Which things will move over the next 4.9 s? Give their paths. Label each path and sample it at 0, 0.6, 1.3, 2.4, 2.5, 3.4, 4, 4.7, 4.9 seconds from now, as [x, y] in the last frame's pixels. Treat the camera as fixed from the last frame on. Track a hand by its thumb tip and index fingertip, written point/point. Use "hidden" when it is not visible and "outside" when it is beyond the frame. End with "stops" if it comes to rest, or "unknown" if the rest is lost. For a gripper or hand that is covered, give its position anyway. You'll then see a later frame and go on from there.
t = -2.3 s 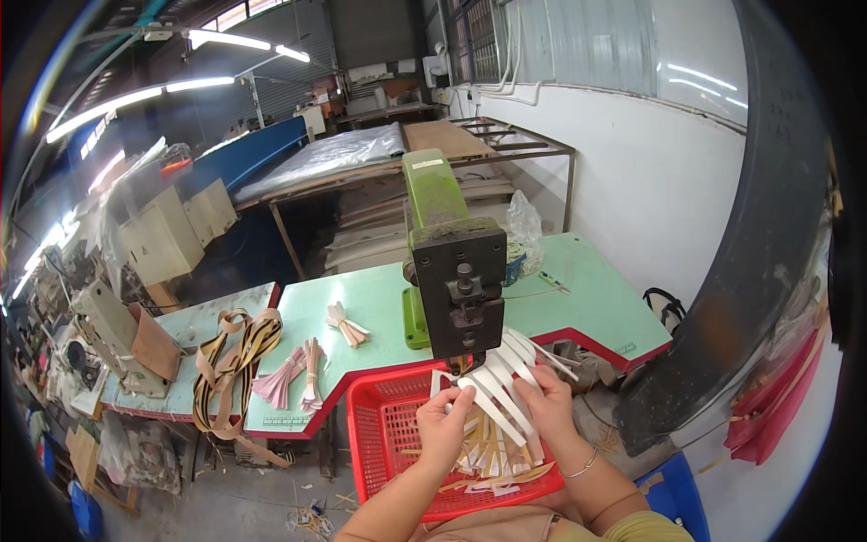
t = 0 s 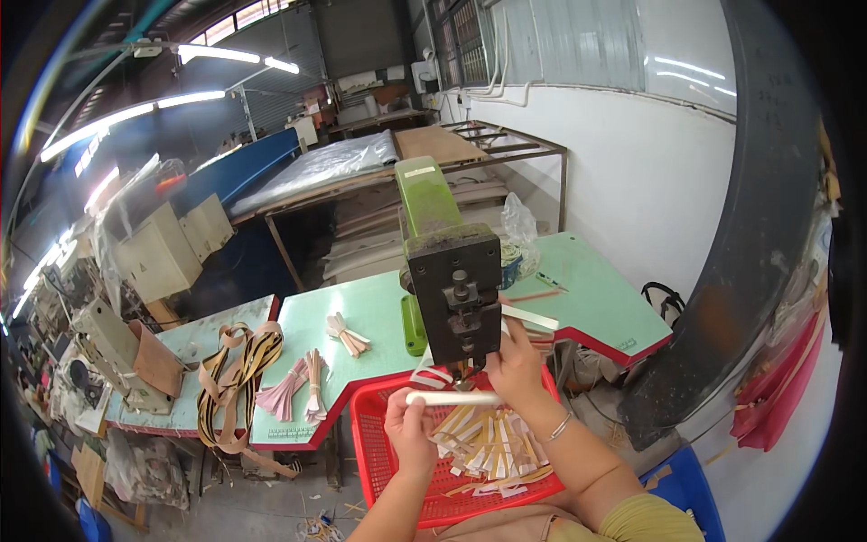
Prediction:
bunch of connected white strips: [485, 373] [492, 404] [465, 404] [453, 410] [452, 411] [454, 428] [453, 425] [461, 431] [469, 428]
left hand: [419, 399]/[419, 397] [486, 412]/[482, 417] [446, 395]/[441, 394] [428, 394]/[426, 397] [425, 395]/[423, 398] [421, 418]/[421, 419] [411, 405]/[413, 408] [419, 428]/[421, 428] [430, 437]/[434, 436]
right hand: [493, 350]/[486, 326] [508, 460]/[504, 432] [491, 385]/[483, 387] [478, 392]/[471, 397] [476, 392]/[468, 397] [467, 393]/[465, 400] [468, 393]/[464, 400] [465, 395]/[466, 399] [469, 391]/[472, 393]

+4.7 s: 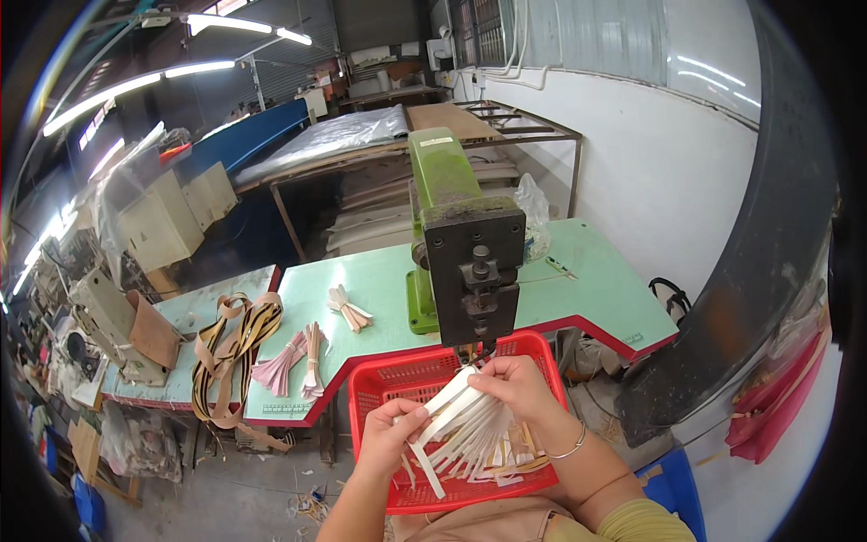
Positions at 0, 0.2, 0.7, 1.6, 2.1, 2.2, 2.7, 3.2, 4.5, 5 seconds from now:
bunch of connected white strips: [466, 417] [474, 415] [491, 415] [489, 402] [514, 372] [515, 373] [517, 350] [514, 342] [521, 341] [496, 399]
left hand: [422, 411]/[424, 412] [433, 422]/[437, 421] [462, 433]/[465, 432] [473, 379]/[474, 381] [470, 377]/[474, 385] [471, 377]/[475, 385] [475, 376]/[479, 386] [473, 374]/[473, 387] [430, 398]/[425, 398] [482, 399]/[478, 393]
right hand: [473, 379]/[473, 384] [476, 376]/[480, 378] [482, 374]/[488, 365] [515, 389]/[480, 398] [525, 374]/[519, 364] [525, 372]/[521, 361] [521, 348]/[527, 333] [508, 339]/[508, 314] [516, 342]/[525, 321] [521, 408]/[525, 408]

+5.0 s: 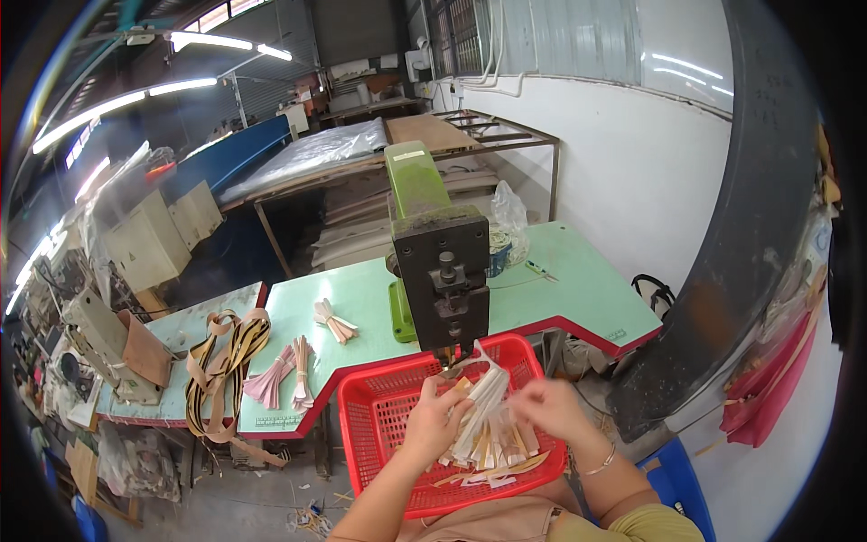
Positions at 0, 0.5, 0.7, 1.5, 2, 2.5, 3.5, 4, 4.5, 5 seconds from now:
bunch of connected white strips: [481, 402] [456, 416] [446, 411] [434, 414] [434, 420] [450, 421] [478, 412] [467, 410] [491, 371] [485, 358]
left hand: [467, 403]/[463, 398] [441, 383]/[434, 383] [436, 377]/[431, 380] [410, 387]/[407, 388] [407, 400]/[406, 401] [415, 413]/[416, 413] [455, 383]/[458, 385] stops
right hand: [506, 409]/[510, 410] [483, 374]/[471, 374] [484, 375]/[473, 378] [460, 384]/[454, 387] [455, 383]/[451, 389] [459, 380]/[458, 389] [462, 371]/[456, 355] [487, 386]/[460, 408] [502, 377]/[499, 369] [494, 357]/[497, 341]

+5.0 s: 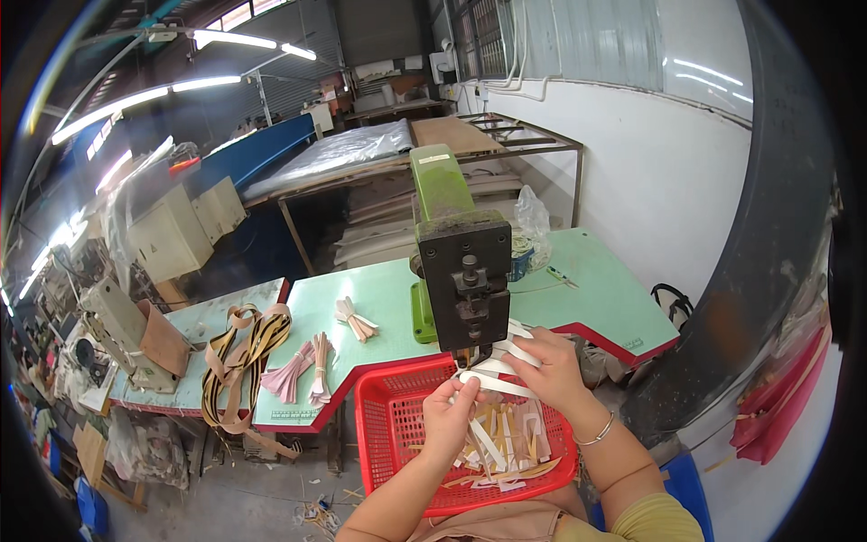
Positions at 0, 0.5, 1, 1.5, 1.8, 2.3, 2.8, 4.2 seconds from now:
bunch of connected white strips: [503, 360] [506, 348] [493, 358] [475, 359] [444, 355] [478, 371] [479, 374] [456, 374]
left hand: [474, 379]/[477, 390] [473, 380]/[475, 391] [465, 379]/[467, 390] [453, 378]/[454, 390] [444, 378]/[444, 387] [468, 382]/[465, 392] [468, 381]/[465, 394] [448, 384]/[447, 394]
right hand: [512, 359]/[515, 344] [503, 351]/[504, 334] [499, 353]/[491, 334] [488, 355]/[478, 340] [479, 350]/[470, 332] [497, 334]/[488, 319] [506, 337]/[492, 321] [485, 345]/[477, 323]

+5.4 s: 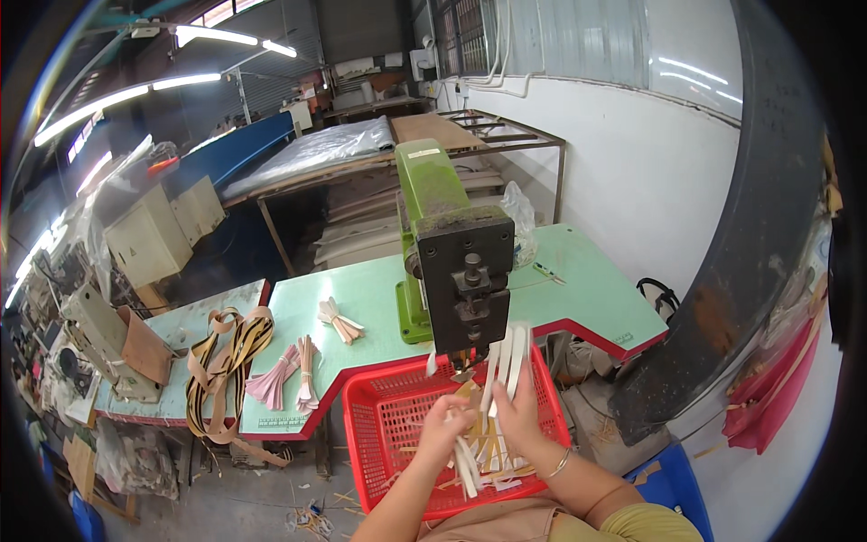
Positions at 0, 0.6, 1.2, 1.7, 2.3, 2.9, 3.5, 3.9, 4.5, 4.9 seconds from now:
bunch of connected white strips: [507, 363] [468, 417] [469, 415] [454, 413] [439, 422] [461, 425] [484, 424] [485, 424] [475, 407] [496, 382]
left hand: [470, 411]/[465, 403] [458, 403]/[454, 401] [436, 380]/[436, 384] [419, 378]/[418, 384] [393, 387]/[392, 393] [413, 427]/[415, 430] [392, 395]/[401, 397] [462, 382]/[463, 386] stops
right hand: [500, 383]/[514, 356] [505, 388]/[503, 373] [497, 375]/[484, 378] [488, 379]/[477, 385] [464, 386]/[453, 394] [468, 383]/[462, 391] [473, 378]/[476, 385] [473, 379]/[478, 380] [493, 412]/[487, 419] [508, 373]/[497, 366]

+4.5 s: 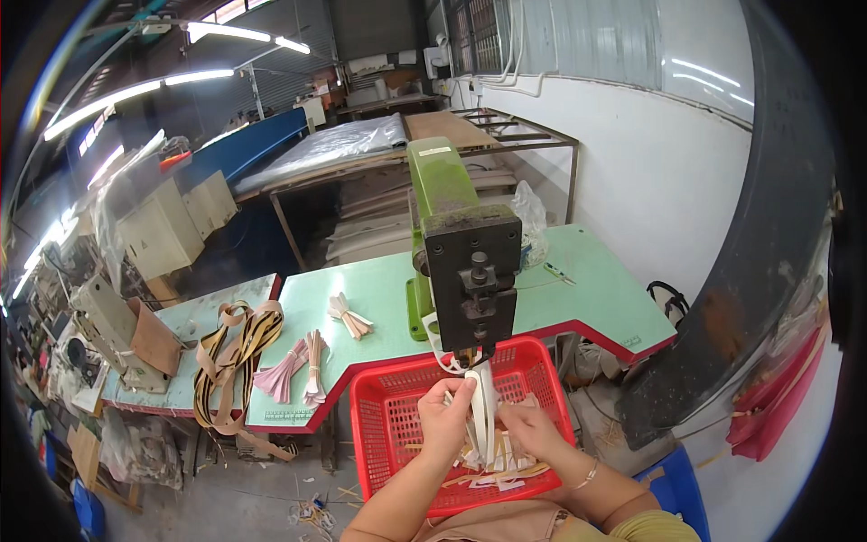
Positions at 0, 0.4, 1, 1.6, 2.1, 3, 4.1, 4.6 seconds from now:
bunch of connected white strips: [481, 406] [502, 382] [519, 357] [502, 360] [475, 364] [520, 390] [461, 411] [447, 412]
left hand: [467, 380]/[470, 388] [469, 379]/[471, 387] [471, 379]/[471, 392] [467, 379]/[467, 392] [449, 381]/[450, 390] [497, 408]/[493, 403] [453, 380]/[448, 381] [432, 382]/[429, 385]
right hand: [499, 412]/[493, 419] [515, 373]/[504, 366] [515, 354]/[517, 350] [495, 337]/[480, 320] [484, 345]/[469, 326] [575, 374]/[577, 366] [496, 379]/[484, 376] [476, 384]/[467, 384]

